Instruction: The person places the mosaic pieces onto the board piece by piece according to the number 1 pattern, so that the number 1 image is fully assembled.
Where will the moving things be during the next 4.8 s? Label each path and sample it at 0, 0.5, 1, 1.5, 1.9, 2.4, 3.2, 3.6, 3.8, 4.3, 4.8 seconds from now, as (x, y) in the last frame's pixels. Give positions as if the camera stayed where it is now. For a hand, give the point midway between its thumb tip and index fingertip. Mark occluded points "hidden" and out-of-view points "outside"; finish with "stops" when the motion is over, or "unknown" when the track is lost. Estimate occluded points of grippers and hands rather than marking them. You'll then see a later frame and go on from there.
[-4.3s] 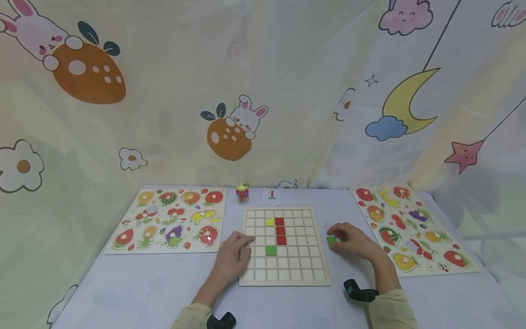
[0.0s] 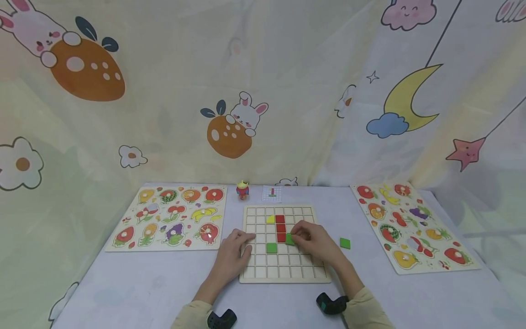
green square mosaic tile: (290, 239) (286, 243) (284, 247) stops
green square mosaic tile: (345, 243) (345, 243) (345, 243) (345, 243) (345, 243) (345, 243) (346, 242) (346, 244) (347, 244) (344, 243) (333, 242)
right hand: (293, 238) (288, 241) (285, 245) (285, 247) (285, 247) (296, 238) (342, 243) (345, 247) (345, 248) (344, 246) (332, 244)

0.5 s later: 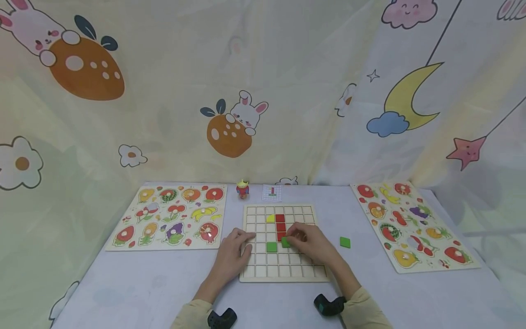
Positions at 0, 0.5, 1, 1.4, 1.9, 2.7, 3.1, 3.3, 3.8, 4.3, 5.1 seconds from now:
green square mosaic tile: (345, 242) (345, 242) (345, 242) (345, 242) (345, 242) (346, 242) (346, 243) (347, 243) (344, 242) (333, 241) (314, 241)
right hand: (288, 241) (286, 244) (285, 246) (285, 246) (296, 238) (342, 242) (345, 246) (346, 247) (344, 245) (332, 244) (313, 245)

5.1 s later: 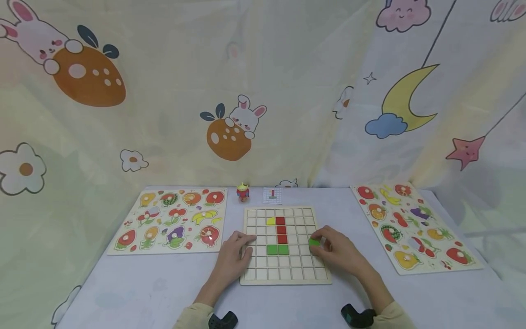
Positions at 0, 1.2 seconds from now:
green square mosaic tile: (314, 243) (295, 248)
right hand: (313, 246) (293, 252)

